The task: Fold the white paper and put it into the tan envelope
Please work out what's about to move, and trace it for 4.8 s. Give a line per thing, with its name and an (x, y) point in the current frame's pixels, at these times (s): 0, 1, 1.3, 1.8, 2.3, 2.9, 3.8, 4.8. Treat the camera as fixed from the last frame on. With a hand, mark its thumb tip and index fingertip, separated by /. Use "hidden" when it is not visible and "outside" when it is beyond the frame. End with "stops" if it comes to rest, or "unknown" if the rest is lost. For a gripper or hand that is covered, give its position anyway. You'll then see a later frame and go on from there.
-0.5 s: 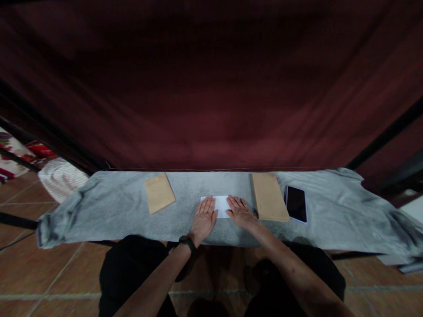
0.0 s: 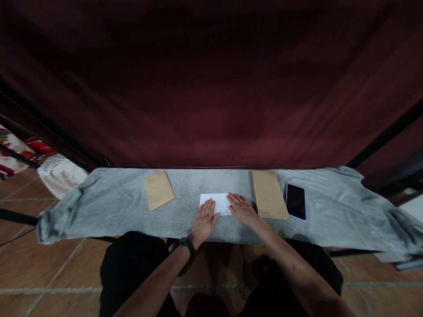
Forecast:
left hand: (218, 216)/(215, 203) (232, 208)/(232, 198) (223, 207)/(221, 195) (211, 208)/(208, 196) (217, 214)/(219, 203) (219, 215)/(218, 202) (219, 215)/(218, 202) (229, 208)/(233, 199)
right hand: (231, 208)/(227, 198) (223, 223)/(222, 210) (226, 223)/(224, 209) (228, 213)/(226, 206) (218, 214)/(219, 200) (227, 209)/(227, 197) (225, 226)/(224, 211) (226, 235)/(225, 217)

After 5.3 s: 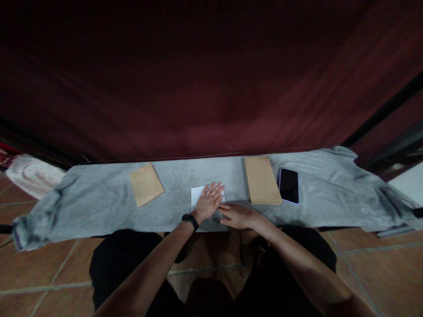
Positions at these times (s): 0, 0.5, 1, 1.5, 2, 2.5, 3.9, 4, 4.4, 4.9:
folded white paper: (208, 196) (208, 196) (208, 196) (208, 196) (208, 196) (208, 196) (207, 195) (205, 192) (210, 184) (210, 195)
left hand: (221, 198)/(224, 188) (222, 209)/(226, 198) (221, 220)/(223, 209) (220, 226)/(220, 211) (213, 228)/(212, 210) (201, 226)/(200, 209) (218, 205)/(215, 189) (217, 203)/(215, 188) (206, 187)/(208, 186) (196, 199)/(190, 199)
right hand: (221, 222)/(214, 213) (223, 211)/(223, 217) (216, 200)/(211, 197) (213, 203)/(210, 194) (214, 203)/(211, 192) (219, 203)/(216, 191) (217, 192)/(213, 189) (217, 190)/(214, 188) (223, 183)/(221, 178) (221, 190)/(217, 189)

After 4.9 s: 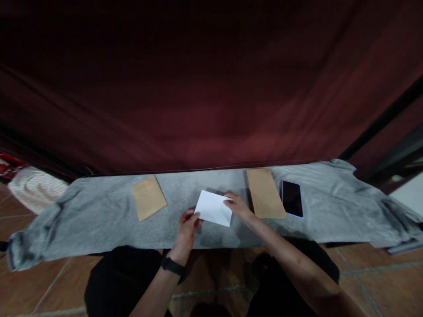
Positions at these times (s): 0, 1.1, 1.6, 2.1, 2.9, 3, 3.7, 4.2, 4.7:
left hand: (200, 213)/(195, 213) (203, 219)/(201, 217) (216, 218)/(213, 207) (214, 217)/(208, 205) (216, 219)/(208, 205) (215, 219)/(208, 205) (204, 223)/(202, 210) (221, 237)/(219, 223) (213, 227)/(210, 215)
right hand: (225, 203)/(221, 202) (214, 222)/(213, 209) (217, 221)/(214, 208) (219, 219)/(219, 205) (221, 217)/(221, 204) (217, 221)/(216, 208) (227, 222)/(227, 208) (216, 227)/(214, 213) (223, 221)/(224, 208)

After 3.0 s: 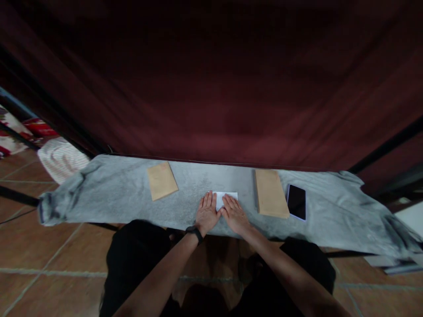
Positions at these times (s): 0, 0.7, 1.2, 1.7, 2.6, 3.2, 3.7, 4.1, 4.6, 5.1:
left hand: (221, 209)/(216, 195) (212, 210)/(210, 199) (226, 225)/(226, 212) (220, 215)/(217, 204) (218, 207)/(214, 195) (223, 227)/(225, 211) (223, 231)/(227, 216) (222, 229)/(226, 216) (210, 214)/(209, 204) (212, 204)/(215, 198)
right hand: (223, 210)/(223, 199) (233, 213)/(234, 201) (223, 215)/(221, 203) (229, 212)/(230, 200) (225, 208)/(227, 196) (228, 209)/(229, 197) (236, 206)/(236, 195) (223, 212)/(222, 202) (232, 210)/(234, 197) (232, 210)/(234, 197)

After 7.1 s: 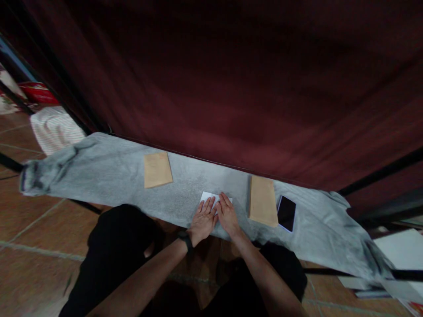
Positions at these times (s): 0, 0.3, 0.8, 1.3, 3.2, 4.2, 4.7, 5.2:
folded white paper: (216, 204) (216, 204) (216, 204) (216, 204) (216, 207) (225, 207) (236, 208) (236, 208)
tan envelope: (158, 169) (158, 169) (158, 169) (158, 169) (158, 169) (171, 178) (201, 199) (206, 203)
right hand: (219, 205)/(219, 195) (216, 211)/(219, 201) (221, 214)/(227, 202) (226, 217)/(230, 204) (210, 225)/(216, 205) (231, 198)/(238, 187) (219, 206)/(215, 204) (225, 206)/(220, 203)

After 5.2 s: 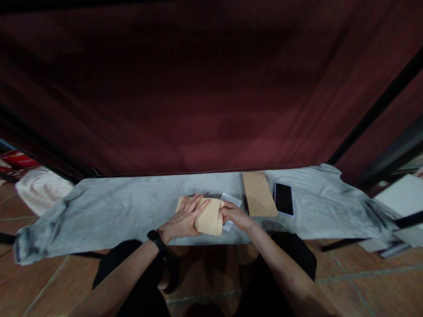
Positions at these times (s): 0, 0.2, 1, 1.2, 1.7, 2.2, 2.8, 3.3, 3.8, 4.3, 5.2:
folded white paper: (229, 210) (229, 210) (229, 210) (229, 210) (229, 210) (229, 212) (226, 212) (225, 187) (224, 191) (220, 198) (217, 205)
tan envelope: (200, 216) (200, 213) (201, 215) (202, 214) (201, 215) (195, 216) (190, 221) (189, 221) (186, 218) (185, 216) (193, 214)
left hand: (200, 232)/(208, 202) (202, 230)/(208, 200) (204, 227)/(205, 201) (204, 225)/(206, 201) (204, 227)/(208, 203) (196, 229)/(199, 203) (192, 234)/(192, 207) (194, 232)/(190, 205) (193, 230)/(184, 204) (192, 230)/(184, 204) (198, 228)/(194, 199)
right hand: (217, 212)/(213, 211) (217, 212)/(213, 211) (225, 203)/(224, 199) (223, 206)/(218, 202) (216, 212)/(211, 209) (223, 201)/(219, 202) (229, 208)/(233, 197) (238, 185)/(238, 187) (237, 188)/(240, 190) (232, 193)/(234, 194) (223, 200)/(223, 206)

